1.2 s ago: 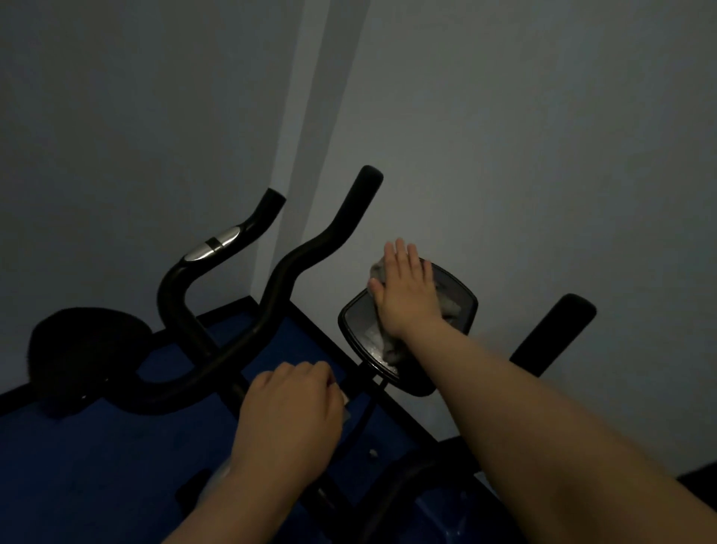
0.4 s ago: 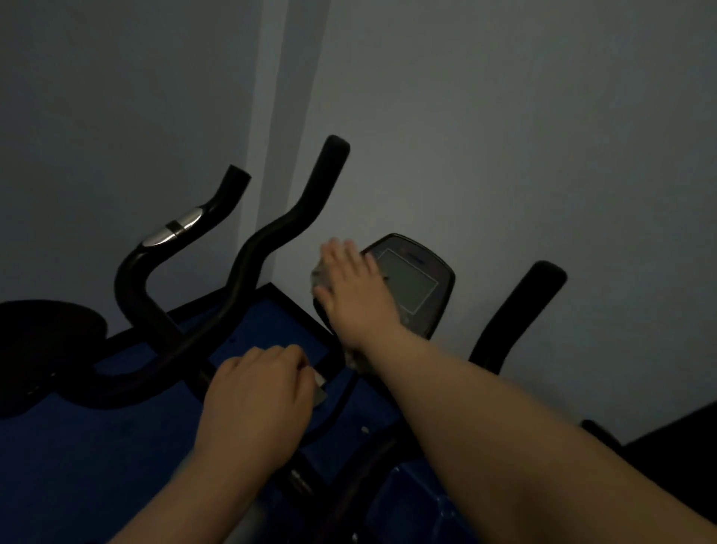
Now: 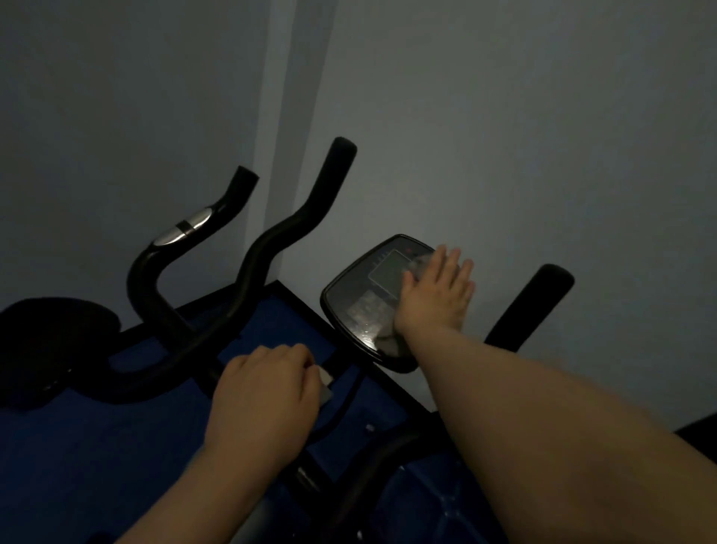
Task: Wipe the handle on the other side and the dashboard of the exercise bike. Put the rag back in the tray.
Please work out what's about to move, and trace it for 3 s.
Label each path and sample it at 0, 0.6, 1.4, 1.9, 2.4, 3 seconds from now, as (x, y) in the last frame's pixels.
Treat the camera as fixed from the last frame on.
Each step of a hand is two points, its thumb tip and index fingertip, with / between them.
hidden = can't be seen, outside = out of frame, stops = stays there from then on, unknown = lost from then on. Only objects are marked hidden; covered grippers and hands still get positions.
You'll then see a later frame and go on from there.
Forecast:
gray rag: (426, 289) (353, 324) outside outside outside (601, 509)
left hand: (313, 355)/(316, 361) (310, 357)/(313, 360) outside outside outside (556, 511)/(548, 510)
right hand: (411, 271)/(446, 247) (365, 335)/(352, 290) outside outside outside (603, 491)/(596, 489)

